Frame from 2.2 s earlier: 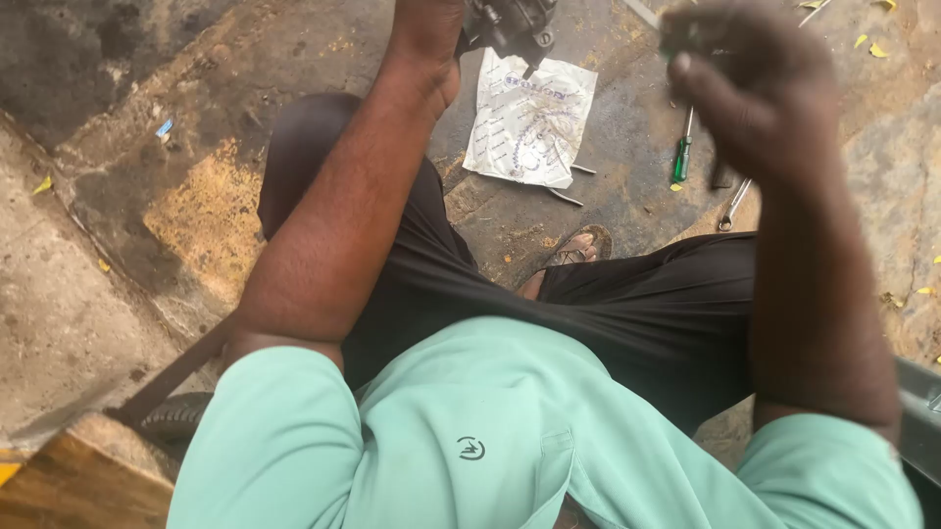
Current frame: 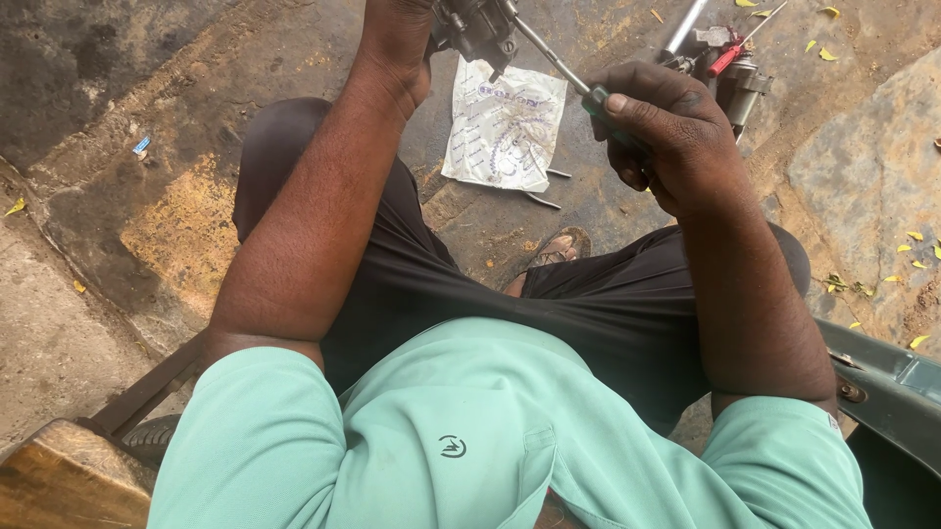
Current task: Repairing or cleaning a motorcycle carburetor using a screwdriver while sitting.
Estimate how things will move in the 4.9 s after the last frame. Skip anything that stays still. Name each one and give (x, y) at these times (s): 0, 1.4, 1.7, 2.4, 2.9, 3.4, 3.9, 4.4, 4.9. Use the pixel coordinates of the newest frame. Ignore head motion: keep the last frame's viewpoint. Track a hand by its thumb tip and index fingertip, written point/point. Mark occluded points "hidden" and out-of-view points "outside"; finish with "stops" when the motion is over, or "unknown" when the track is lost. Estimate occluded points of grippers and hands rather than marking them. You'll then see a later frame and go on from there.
metal carburetor: (476, 26) (478, 23) (472, 23) (474, 13) outside outside outside stops
large green-handled screwdriver: (588, 94) (579, 94) (553, 56) (555, 59) (550, 49) (572, 79) (571, 89) stops
right hand: (618, 102)/(595, 95) (580, 106)/(572, 68) (565, 106)/(566, 54) (570, 104)/(557, 62) (561, 99)/(563, 47) (578, 101)/(569, 63) (581, 103)/(563, 76) stops

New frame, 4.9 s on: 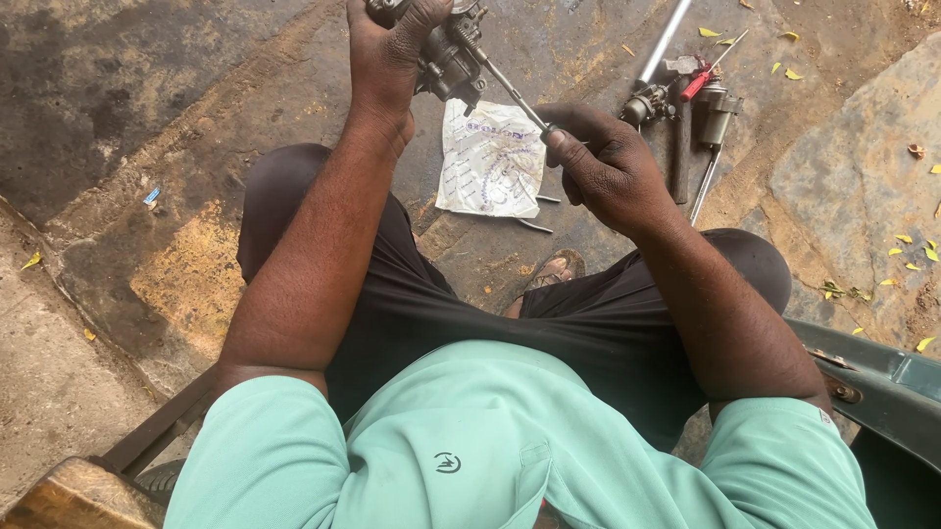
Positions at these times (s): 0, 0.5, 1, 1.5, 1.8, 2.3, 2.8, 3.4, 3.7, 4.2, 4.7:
large green-handled screwdriver: (543, 126) (543, 126) (540, 137) (539, 127) (539, 123) (533, 110) (531, 108) (536, 129) (541, 134) (534, 110) (539, 132)
right hand: (552, 137)/(535, 117) (553, 135)/(536, 114) (549, 136)/(536, 119) (538, 145)/(527, 114) (539, 144)/(529, 113) (539, 138)/(533, 111) (535, 135)/(538, 102) (534, 146)/(523, 125) (549, 133)/(538, 118) (541, 138)/(538, 114) (542, 138)/(537, 128)

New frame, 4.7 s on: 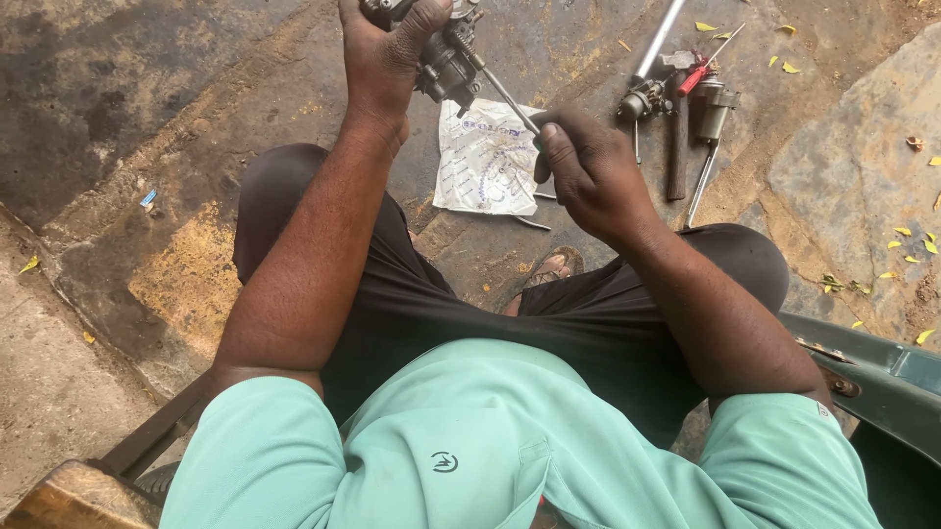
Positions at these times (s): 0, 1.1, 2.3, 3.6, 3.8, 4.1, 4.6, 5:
metal carburetor: (443, 47) (513, 122) (514, 137) (506, 97) stops
large green-handled screwdriver: (535, 132) (586, 113) (580, 88) (549, 109) (562, 108) (563, 107) (554, 111) (553, 109)
left hand: (438, 22)/outside (532, 132)/(513, 54) (538, 118)/(525, 81) (535, 78)/(491, 71) stops
right hand: (539, 139)/(533, 129) (552, 152)/(557, 100) (563, 147)/(561, 97) (537, 116)/(548, 123) (532, 123)/(553, 128) (532, 124)/(554, 130) (535, 124)/(544, 132) (539, 122)/(545, 132)

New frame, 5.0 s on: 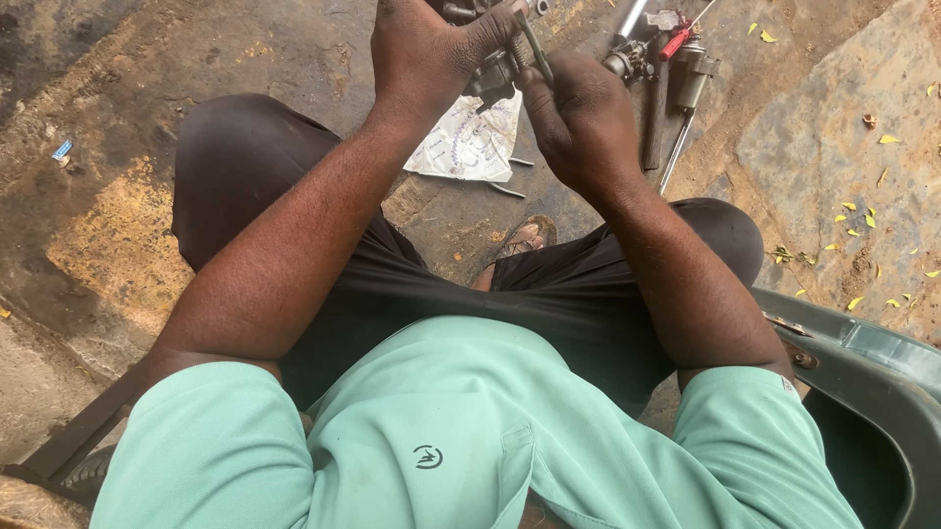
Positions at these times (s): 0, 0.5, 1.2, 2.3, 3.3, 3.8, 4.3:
metal carburetor: (491, 47) (494, 47) (504, 84) (503, 90) (501, 72) (504, 72) (509, 77)
large green-handled screwdriver: (543, 65) (565, 60) (604, 48) (588, 45) (590, 48) (590, 59) (596, 60)
left hand: (518, 28)/(475, 7) (522, 28)/(479, 14) (535, 81)/(506, 26) (526, 80)/(499, 16) (535, 114)/(497, 10) (538, 128)/(495, 12) (521, 142)/outside
right hand: (527, 79)/(532, 90) (516, 86)/(540, 84) (564, 88)/(561, 28) (556, 97)/(547, 45) (560, 107)/(557, 44) (554, 115)/(555, 55) (561, 113)/(555, 52)

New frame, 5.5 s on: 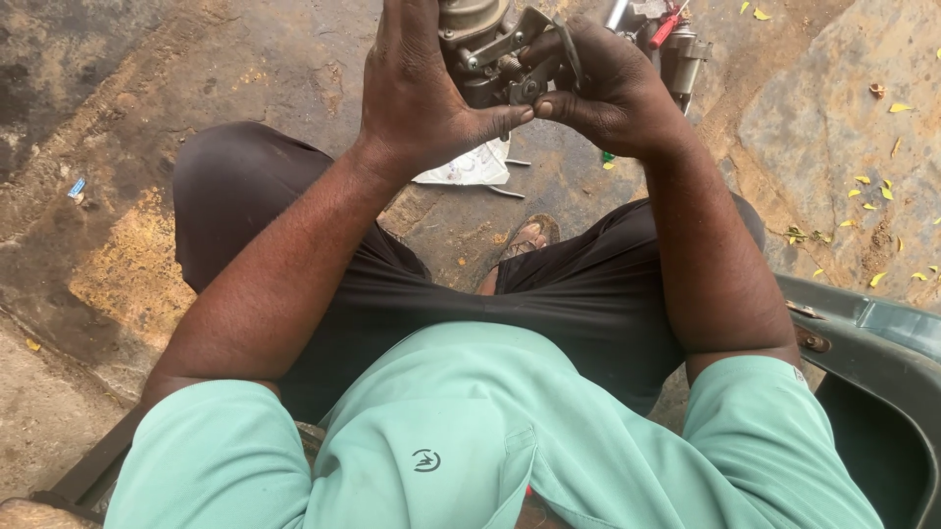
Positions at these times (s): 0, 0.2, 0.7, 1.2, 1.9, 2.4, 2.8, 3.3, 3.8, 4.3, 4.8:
metal carburetor: (485, 53) (483, 52) (493, 86) (490, 97) (503, 120) (497, 119) (496, 118) (493, 111) (490, 118) stops
large green-handled screwdriver: (573, 62) (582, 65) (595, 60) (630, 68) (609, 82) (584, 83) (563, 81) (562, 79) (562, 62) (551, 84) (564, 80)
round metal throttle plate: (529, 85) (533, 90) (525, 78) (486, 44) (490, 75) (511, 85) (519, 99) (531, 91) (540, 90) stops
left hand: (521, 125)/outside (530, 121)/outside (522, 116)/(480, 9) (470, 81)/(500, 14) (476, 99)/(528, 43) (494, 113)/(509, 43) (505, 135)/(502, 49) (505, 145)/(499, 37) (507, 126)/(497, 55) (508, 130)/(495, 65) (511, 129)/(485, 55)
right hand: (541, 112)/(532, 57) (544, 111)/(536, 69) (555, 108)/(540, 50) (552, 104)/(569, 33) (552, 104)/(560, 49) (525, 139)/(548, 51) (531, 140)/(545, 65) (532, 132)/(549, 64) (534, 132)/(539, 83) (554, 135)/(543, 76) (532, 139)/(544, 74)

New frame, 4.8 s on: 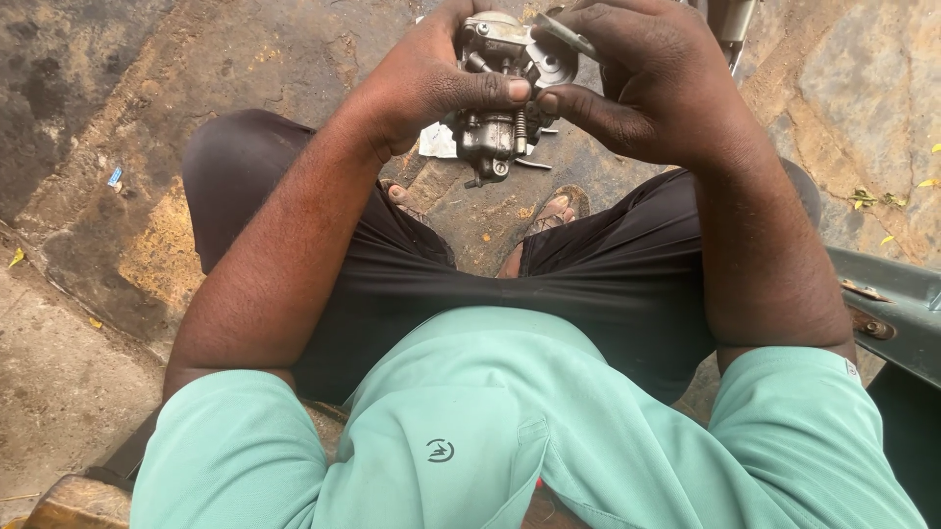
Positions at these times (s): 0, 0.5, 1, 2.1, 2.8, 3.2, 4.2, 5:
metal carburetor: (497, 96) (502, 85) (488, 93) (498, 84) (482, 69) (474, 56) (463, 93) (465, 96)
large green-handled screwdriver: (576, 41) (648, 87) hidden (625, 116) (524, 143) (539, 160) hidden hidden
left hand: (519, 102)/(494, 18) (521, 103)/(497, 11) (505, 64)/(504, 19) (531, 92)/(491, 11) (505, 54)/(485, 26) (486, 43)/(477, 8) (406, 97)/outside (401, 104)/outside
right hand: (542, 111)/(552, 37) outside/(635, 2) (543, 95)/(538, 50) (589, 92)/(573, 26) (526, 92)/(516, 75) (563, 42)/(560, 24) (493, 145)/(519, 114) (489, 144)/(514, 126)

